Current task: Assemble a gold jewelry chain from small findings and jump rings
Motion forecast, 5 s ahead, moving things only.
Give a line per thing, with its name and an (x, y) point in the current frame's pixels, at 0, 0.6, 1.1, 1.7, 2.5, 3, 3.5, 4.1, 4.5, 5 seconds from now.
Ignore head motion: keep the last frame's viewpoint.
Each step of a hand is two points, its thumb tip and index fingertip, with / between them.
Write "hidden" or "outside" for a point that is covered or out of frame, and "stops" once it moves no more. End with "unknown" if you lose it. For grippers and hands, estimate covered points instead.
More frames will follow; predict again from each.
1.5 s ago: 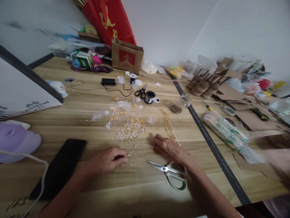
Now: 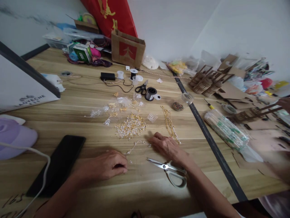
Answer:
left hand: (128, 170)/(123, 176) (131, 171)/(127, 177) (134, 174)/(131, 180) (134, 173)/(130, 179) (134, 172)/(129, 178) (134, 172)/(131, 178) (138, 162)/(136, 168) (142, 160)/(144, 159) (141, 160)/(142, 160) (141, 161)/(141, 160)
right hand: (155, 144)/(148, 140) (156, 143)/(155, 143) (156, 146)/(156, 147) (153, 147)/(153, 148) (152, 148)/(151, 148) (150, 146)/(151, 147) (145, 145)/(146, 147) (152, 146)/(147, 145) (156, 150)/(149, 146) (155, 156)/(154, 158)

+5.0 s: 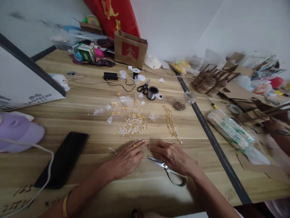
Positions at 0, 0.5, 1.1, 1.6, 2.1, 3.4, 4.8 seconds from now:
right hand: (155, 154)/(155, 156) (155, 154)/(152, 154) (155, 154)/(153, 155) (155, 154)/(150, 153) (155, 154)/(152, 154) (158, 146)/(154, 147) (142, 157)/(142, 158)

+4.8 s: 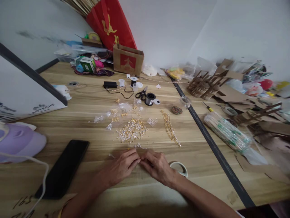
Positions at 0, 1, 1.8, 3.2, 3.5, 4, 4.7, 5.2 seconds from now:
left hand: (139, 159)/(137, 166) (137, 159)/(137, 164) (134, 166)/(134, 171) (130, 165)/(130, 170) stops
right hand: (141, 162)/(142, 163) (142, 163)/(140, 163) (140, 175)/(142, 175) (140, 176)/(135, 175) (140, 173)/(135, 170) (141, 171)/(135, 169) stops

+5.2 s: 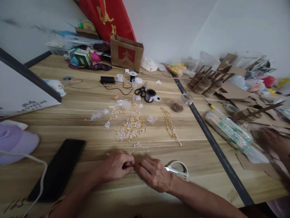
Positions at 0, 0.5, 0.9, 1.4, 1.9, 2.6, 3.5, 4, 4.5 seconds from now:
left hand: (129, 167)/(128, 171) (129, 167)/(128, 170) (129, 167)/(129, 171) (129, 167)/(129, 171) (129, 168)/(129, 171) (130, 167)/(130, 170) (129, 168)/(129, 171) (128, 168)/(128, 171) (125, 145)/(124, 149)

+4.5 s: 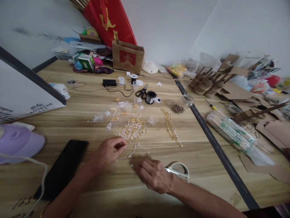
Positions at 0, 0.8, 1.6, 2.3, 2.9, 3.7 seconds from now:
left hand: (125, 146)/(125, 150) (129, 138)/(132, 140) (129, 141)/(132, 142) (127, 140)/(129, 143) (124, 138)/(127, 139) (122, 137)/(123, 139)

